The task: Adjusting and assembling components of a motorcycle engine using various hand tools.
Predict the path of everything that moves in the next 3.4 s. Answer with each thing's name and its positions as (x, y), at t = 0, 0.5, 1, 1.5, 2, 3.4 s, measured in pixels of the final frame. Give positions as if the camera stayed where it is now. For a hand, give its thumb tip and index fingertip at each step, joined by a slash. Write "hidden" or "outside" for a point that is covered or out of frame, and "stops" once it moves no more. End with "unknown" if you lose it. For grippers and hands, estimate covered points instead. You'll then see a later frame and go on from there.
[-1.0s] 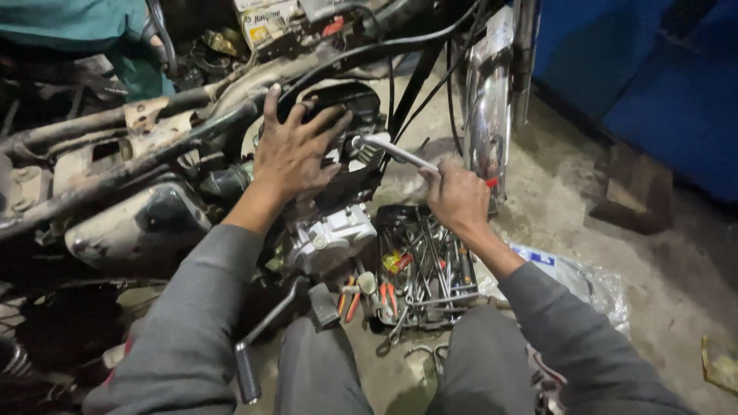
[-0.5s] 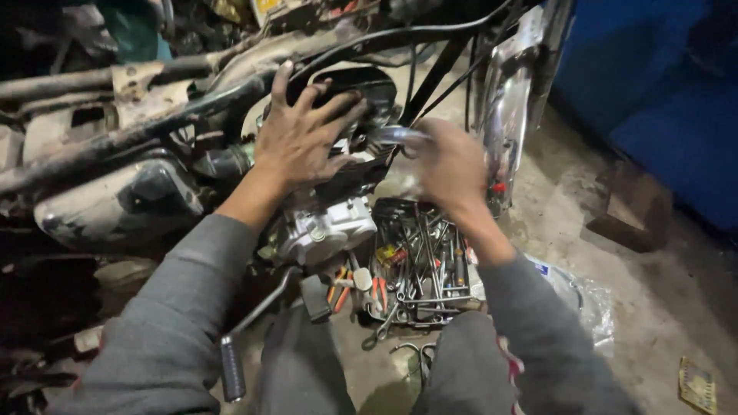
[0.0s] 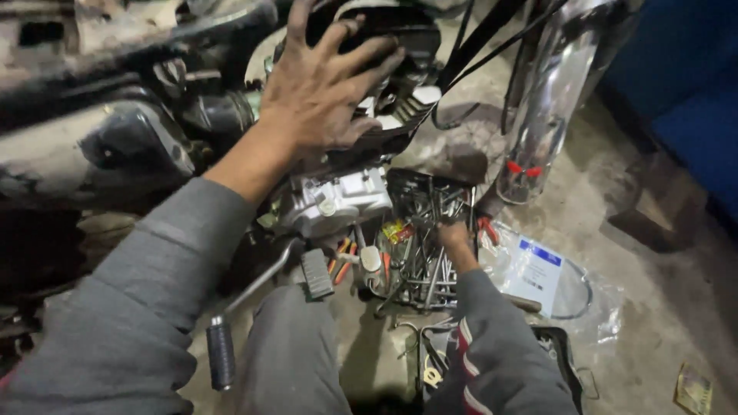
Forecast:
small dark metal part: hidden (425, 217) (502, 246) (547, 356) outside outside
right hand: (437, 221)/(443, 223) (425, 223)/(425, 219) (463, 266)/(466, 268) (525, 404)/(521, 406) outside outside

